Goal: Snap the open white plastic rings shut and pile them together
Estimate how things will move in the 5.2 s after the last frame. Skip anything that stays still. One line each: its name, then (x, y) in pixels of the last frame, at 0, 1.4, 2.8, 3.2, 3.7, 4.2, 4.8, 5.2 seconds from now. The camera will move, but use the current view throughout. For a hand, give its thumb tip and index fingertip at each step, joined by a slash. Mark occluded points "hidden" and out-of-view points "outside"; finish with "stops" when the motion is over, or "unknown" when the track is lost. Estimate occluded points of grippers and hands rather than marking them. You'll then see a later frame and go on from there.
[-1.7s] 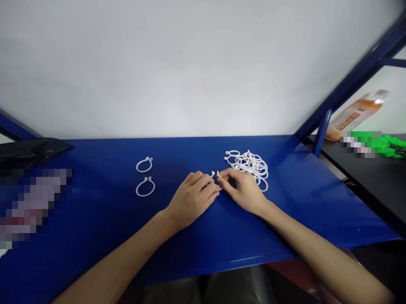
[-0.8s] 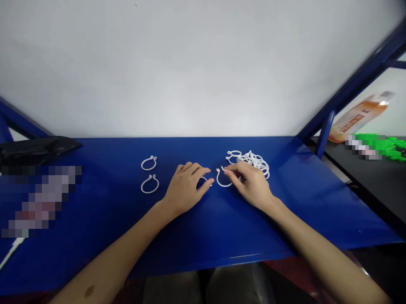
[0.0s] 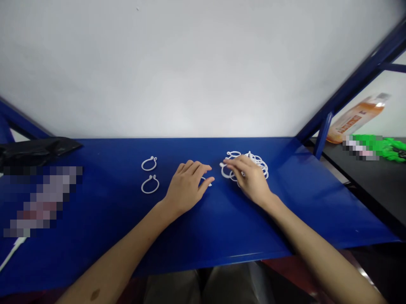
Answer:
white plastic snap ring: (206, 182) (213, 185) (249, 160) hidden hidden hidden hidden hidden
white plastic snap ring: (149, 165) (149, 165) (175, 165) (190, 170) (210, 182) (213, 184) (216, 198) (247, 162)
left hand: (211, 178)/(210, 172) (213, 179)/(212, 178) (175, 164)/(181, 158) (195, 169)/(200, 163) (211, 176)/(212, 171) (213, 177)/(212, 173) (216, 190)/(206, 191) (191, 172)/(177, 160)
right hand: (231, 166)/(223, 164) (216, 183)/(215, 178) (242, 156)/(239, 157) (234, 163)/(229, 161) (209, 193)/(213, 174) (217, 182)/(215, 182) (217, 193)/(211, 198) (245, 160)/(238, 157)

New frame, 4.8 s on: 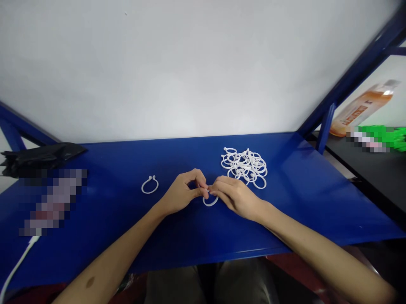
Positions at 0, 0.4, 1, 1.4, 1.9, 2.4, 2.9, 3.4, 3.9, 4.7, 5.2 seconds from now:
white plastic snap ring: (210, 197) (243, 160) hidden hidden hidden hidden hidden hidden hidden hidden hidden
white plastic snap ring: (150, 186) (147, 188) (173, 179) (187, 173) (203, 183) (208, 189) (208, 196) (210, 190) (254, 155) hidden hidden
pile of white plastic rings: (245, 166) (245, 166) (245, 166) (245, 166) (245, 166) (245, 166) (245, 166) (245, 166) (245, 166) (241, 169) (235, 169)
left hand: (212, 189)/(203, 190) (189, 172)/(176, 161) (203, 179)/(203, 171) (190, 175)/(192, 165) (212, 183)/(211, 173) (208, 178)/(208, 176) (209, 181)/(205, 188) (210, 179)/(207, 184) (204, 179)/(203, 172) stops
right hand: (214, 192)/(208, 197) (243, 158)/(236, 155) (240, 156)/(239, 157) (228, 165)/(225, 166) (208, 195)/(209, 180) (214, 182)/(212, 182) (213, 188)/(214, 194) (214, 185)/(209, 188) (251, 150)/(248, 148) (228, 163)/(233, 154) (230, 164)/(237, 162)

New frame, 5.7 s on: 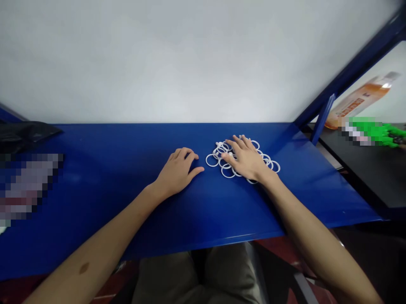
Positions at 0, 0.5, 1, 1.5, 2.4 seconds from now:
left hand: (202, 167)/(199, 160) (215, 183)/(215, 162) (226, 183)/(226, 154) (238, 174)/(236, 147) (212, 173)/(215, 170)
right hand: (222, 154)/(227, 141) (222, 152)/(229, 136) (227, 147)/(235, 131) (238, 143)/(246, 134) (252, 131)/(260, 129)

